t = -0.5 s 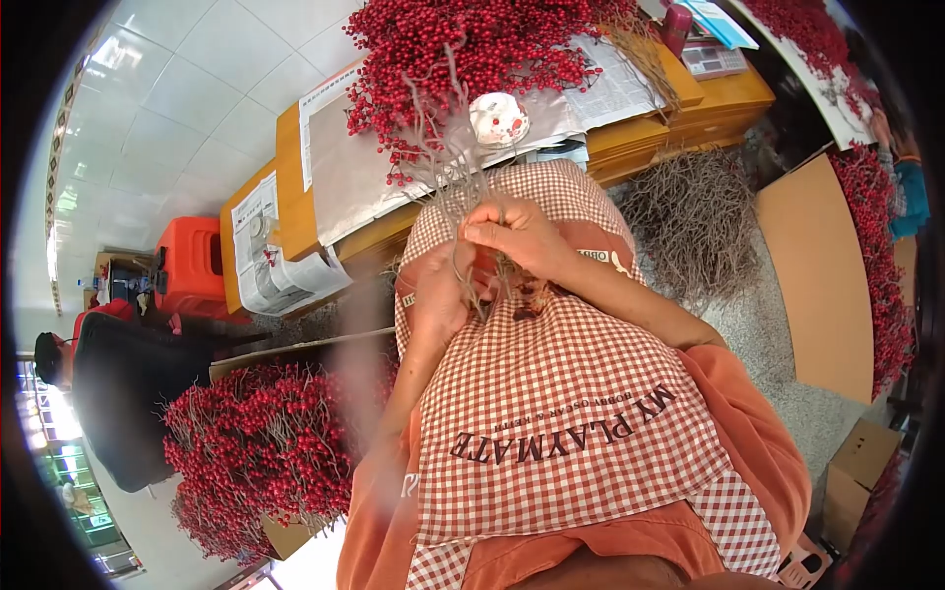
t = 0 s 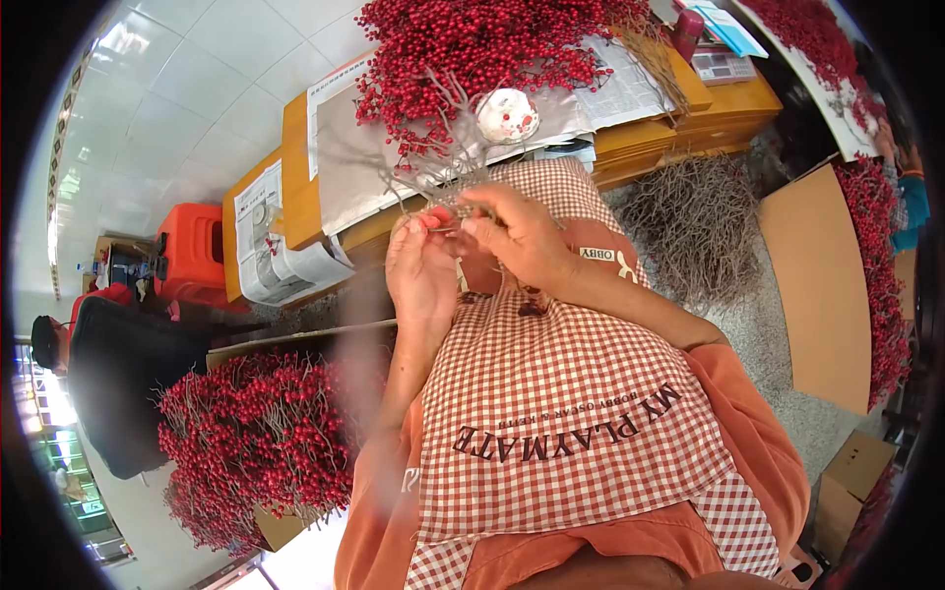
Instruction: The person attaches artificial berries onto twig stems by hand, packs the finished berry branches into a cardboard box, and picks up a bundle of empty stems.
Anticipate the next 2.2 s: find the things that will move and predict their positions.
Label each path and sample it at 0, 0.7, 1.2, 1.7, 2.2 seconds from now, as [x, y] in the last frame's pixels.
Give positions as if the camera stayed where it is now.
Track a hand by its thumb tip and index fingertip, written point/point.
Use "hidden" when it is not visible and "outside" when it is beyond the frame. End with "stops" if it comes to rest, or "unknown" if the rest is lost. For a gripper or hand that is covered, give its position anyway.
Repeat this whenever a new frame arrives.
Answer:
bundle of bare twig stems: [462, 204] [486, 199] [503, 210] stops
single bare twig stem: hidden hidden [701, 76] [682, 6] [659, 31]
left hand: [417, 222]/[426, 221] [462, 216]/[476, 227] [354, 241]/[366, 256] [354, 259]/[348, 250] [417, 247]/[414, 238]
right hand: [467, 235]/[467, 207] [502, 204]/[510, 205] [732, 110]/[728, 110] [682, 39]/[704, 23] [676, 29]/[679, 20]

